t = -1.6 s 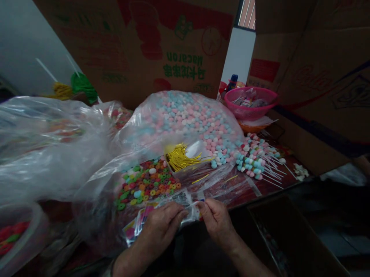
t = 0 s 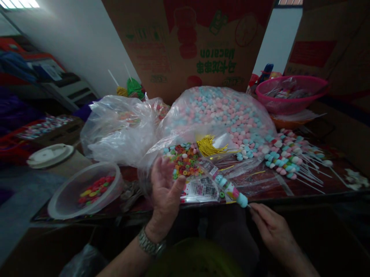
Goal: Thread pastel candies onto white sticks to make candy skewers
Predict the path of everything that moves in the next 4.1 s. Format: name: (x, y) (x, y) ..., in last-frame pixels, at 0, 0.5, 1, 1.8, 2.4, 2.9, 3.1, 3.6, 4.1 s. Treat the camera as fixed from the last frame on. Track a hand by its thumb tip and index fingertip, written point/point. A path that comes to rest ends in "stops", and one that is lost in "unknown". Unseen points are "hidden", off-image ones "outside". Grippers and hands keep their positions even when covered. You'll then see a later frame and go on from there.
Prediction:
pastel candy skewer: (230, 189) (197, 185) (191, 175) (195, 207) (189, 238) (197, 200) (193, 209) (193, 207) (193, 213)
clear printed candy wrapper: (220, 178) (197, 185) (193, 177) (197, 205) (190, 237) (199, 198) (193, 207) (194, 205) (194, 211)
gold twist tie: hidden hidden hidden hidden hidden hidden hidden (223, 165) (203, 192)
left hand: (190, 176)/(178, 159) (205, 171)/(205, 179) (209, 178)/(220, 197) (209, 200)/(211, 209) (217, 230)/(207, 238) (205, 198)/(209, 201) (202, 190)/(202, 193) (202, 187)/(203, 190) (201, 193)/(204, 199)
right hand: (250, 212)/(242, 210) (216, 215)/(208, 217) (210, 205)/(205, 213) (224, 192)/(222, 186) (218, 220)/(210, 221) (229, 181)/(228, 192) (226, 168)/(225, 172) (226, 173)/(225, 177) (204, 193)/(213, 169)

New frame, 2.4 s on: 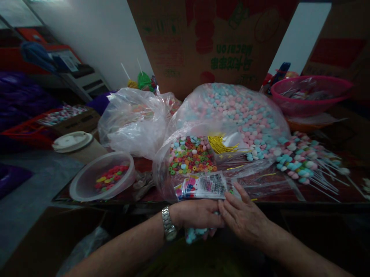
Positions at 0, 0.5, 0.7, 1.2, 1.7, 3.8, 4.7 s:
pastel candy skewer: (200, 229) (209, 194) (204, 202) (204, 200) (205, 206) hidden hidden
clear printed candy wrapper: (201, 229) (210, 192) (205, 201) (205, 199) (205, 205) hidden hidden
gold twist tie: hidden hidden hidden (235, 163) (214, 187) hidden hidden
left hand: (228, 225)/(218, 232) (217, 194)/(220, 197) (213, 186)/(214, 188) (213, 182)/(214, 185) (214, 188)/(215, 194) (208, 192)/(204, 174) (189, 192)/(188, 189)
right hand: (229, 216)/(220, 216) (240, 179)/(239, 190) (236, 166)/(235, 170) (238, 171)/(236, 174) (216, 188)/(225, 166) (310, 233)/(310, 226) (226, 177)/(224, 180)

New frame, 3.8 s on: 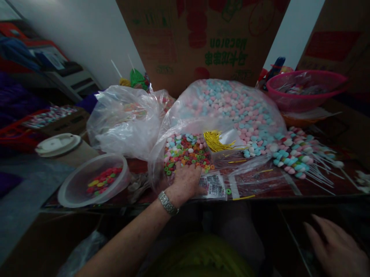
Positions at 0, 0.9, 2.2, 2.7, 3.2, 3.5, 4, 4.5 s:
clear printed candy wrapper: hidden hidden hidden hidden (224, 182) (224, 180) (247, 181) (227, 205)
stack of printed candy wrappers: (205, 186) (197, 191) (197, 190) (214, 168) (209, 180) (202, 177) (203, 176) (203, 174)
left hand: (206, 192)/(200, 174) (186, 194)/(184, 190) (184, 198)/(183, 183) (191, 185)/(179, 165) (203, 190)/(204, 182) (198, 182)/(199, 177) (199, 179)/(199, 165) (230, 208)/(226, 209)
right hand: (307, 227)/(306, 219) (223, 176)/(221, 179) (211, 191)/(200, 176) (212, 175)/(208, 174) (235, 175)/(235, 173) (228, 178)/(231, 170) (258, 186)/(253, 172) (236, 203)/(236, 209)

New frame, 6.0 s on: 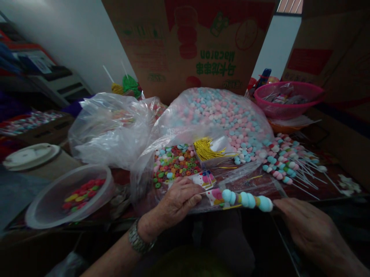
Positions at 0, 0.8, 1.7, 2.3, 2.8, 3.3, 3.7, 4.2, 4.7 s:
pastel candy skewer: (247, 200) (246, 209) (204, 214) (200, 224) (199, 216) (187, 248) (203, 223) (189, 196) (189, 211)
clear printed candy wrapper: (202, 199) (215, 207) (202, 214) (204, 221) (200, 214) (188, 247) (203, 223) (190, 195) (190, 210)
gold twist tie: hidden hidden hidden hidden hidden hidden hidden (229, 153) (201, 190)
left hand: (200, 196)/(205, 197) (211, 201)/(211, 206) (222, 220)/(212, 216) (210, 217)/(208, 224) (211, 211)/(207, 222) unknown
right hand: (286, 211)/(272, 205) (286, 221)/(271, 216) (234, 213)/(229, 221) (234, 202)/(236, 214) (209, 210)/(209, 215) (216, 225)/(204, 217) (212, 212)/(213, 238) (235, 152)/(233, 152) (211, 186)/(204, 185)

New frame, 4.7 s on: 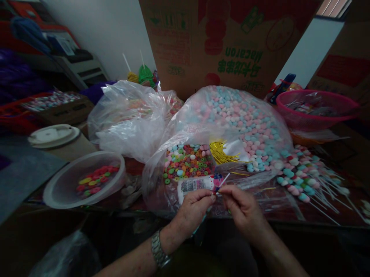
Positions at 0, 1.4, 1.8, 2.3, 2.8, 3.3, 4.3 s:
pastel candy skewer: (202, 214) (193, 200) (205, 200) (247, 213) hidden hidden hidden
clear printed candy wrapper: (203, 212) (193, 203) (204, 202) (247, 215) hidden hidden hidden
clear printed candy wrapper: hidden hidden hidden hidden hidden (206, 183) (217, 185)
stack of printed candy wrappers: (199, 187) (199, 187) (199, 187) (199, 187) (204, 188) (204, 193) (210, 191)
gold twist tie: (216, 194) (188, 232) (195, 227) hidden hidden hidden hidden
left hand: (215, 199)/(217, 203) (143, 174)/(191, 181) (197, 234)/(200, 239) (243, 258)/(227, 247) (201, 180)/(200, 182) (202, 184)/(199, 184) (221, 184)/(220, 184)
right hand: (228, 191)/(220, 190) (204, 226)/(201, 237) (193, 234)/(192, 250) (249, 225)/(243, 217) (298, 248)/(296, 241) (228, 198)/(226, 192) (227, 182)/(224, 186)

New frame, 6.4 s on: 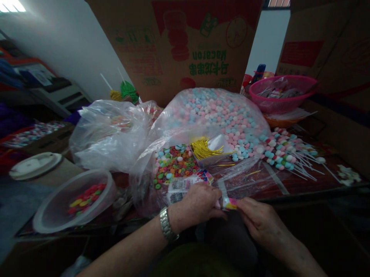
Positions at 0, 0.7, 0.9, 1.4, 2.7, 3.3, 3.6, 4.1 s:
pastel candy skewer: (220, 204) (202, 209) (200, 224) (196, 234) (187, 209) (187, 211) (187, 213) (192, 210)
clear printed candy wrapper: (216, 203) (206, 209) (203, 219) (197, 231) (188, 208) (187, 210) (188, 211) (193, 209)
gold twist tie: hidden hidden hidden hidden hidden hidden (226, 155) (224, 165)
left hand: (224, 219)/(214, 203) (212, 223)/(214, 212) (215, 212)/(213, 219) (215, 214)/(213, 222) (195, 188)/(196, 193) (196, 191)/(196, 196) (197, 191)/(196, 196) (201, 188)/(204, 192)
right hand: (241, 209)/(230, 210) (230, 209)/(227, 213) (225, 203)/(222, 209) (213, 207)/(210, 213) (233, 168)/(231, 171) (235, 167)/(235, 168) (234, 152)/(230, 154) (232, 165)/(229, 167)

